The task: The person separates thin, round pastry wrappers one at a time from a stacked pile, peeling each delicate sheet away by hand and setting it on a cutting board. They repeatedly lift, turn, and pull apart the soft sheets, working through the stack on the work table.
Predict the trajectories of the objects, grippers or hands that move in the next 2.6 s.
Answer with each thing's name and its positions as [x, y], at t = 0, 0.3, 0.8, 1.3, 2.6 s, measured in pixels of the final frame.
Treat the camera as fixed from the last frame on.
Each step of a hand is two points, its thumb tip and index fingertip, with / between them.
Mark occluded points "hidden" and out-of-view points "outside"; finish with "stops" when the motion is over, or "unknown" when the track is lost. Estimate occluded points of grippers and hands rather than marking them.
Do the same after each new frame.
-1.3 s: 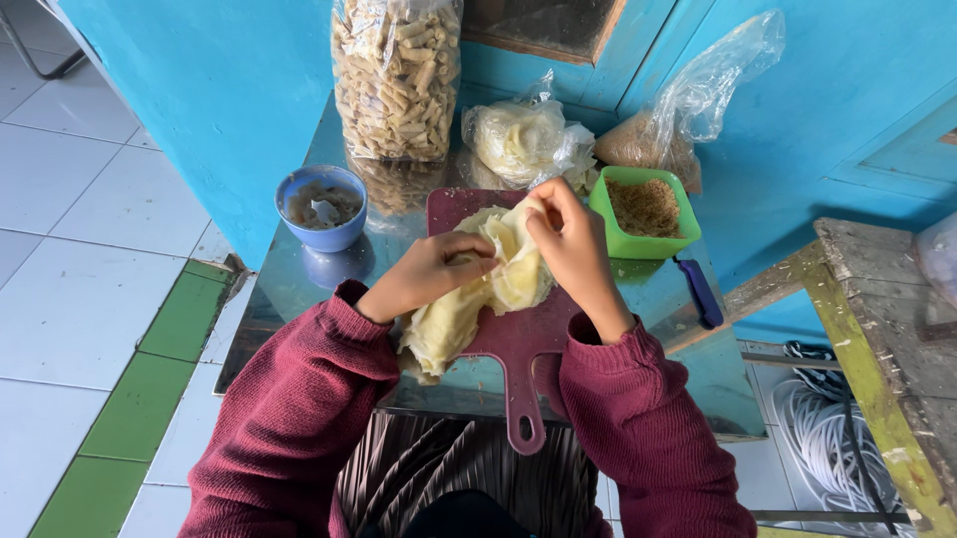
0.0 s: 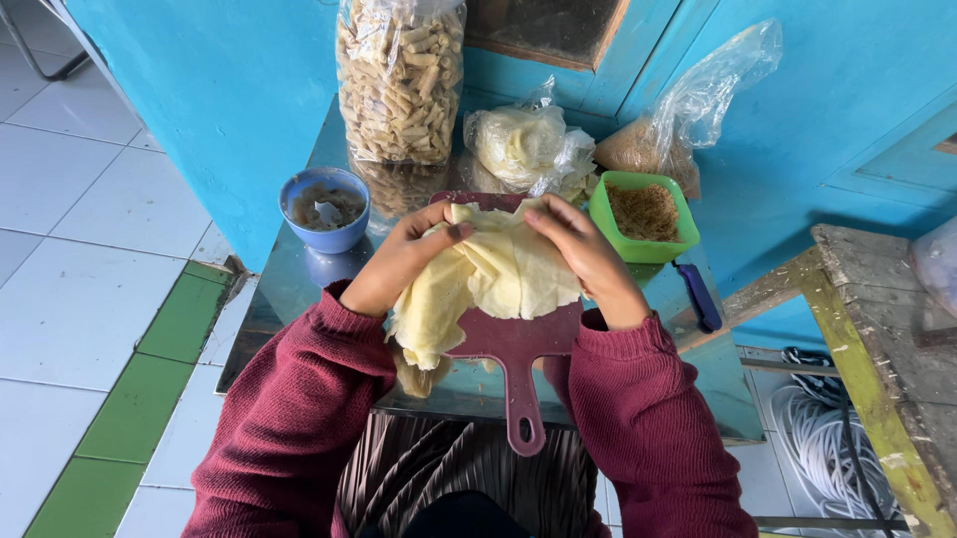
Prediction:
floppy stack of pale yellow pastry wrappers: [446, 287] [441, 283] [430, 281] [419, 258] [439, 299]
single thin round pastry wrapper: [538, 266] [554, 241] [570, 224] [557, 229] hidden
left hand: [463, 231]/[477, 226] [452, 224]/[470, 217] [427, 211]/[451, 206] [396, 186]/[422, 175] [467, 247]/[480, 245]
right hand: [535, 219]/[529, 211] [572, 186]/[557, 190] [609, 170]/[586, 176] [579, 183]/[567, 179] [511, 239]/[486, 231]

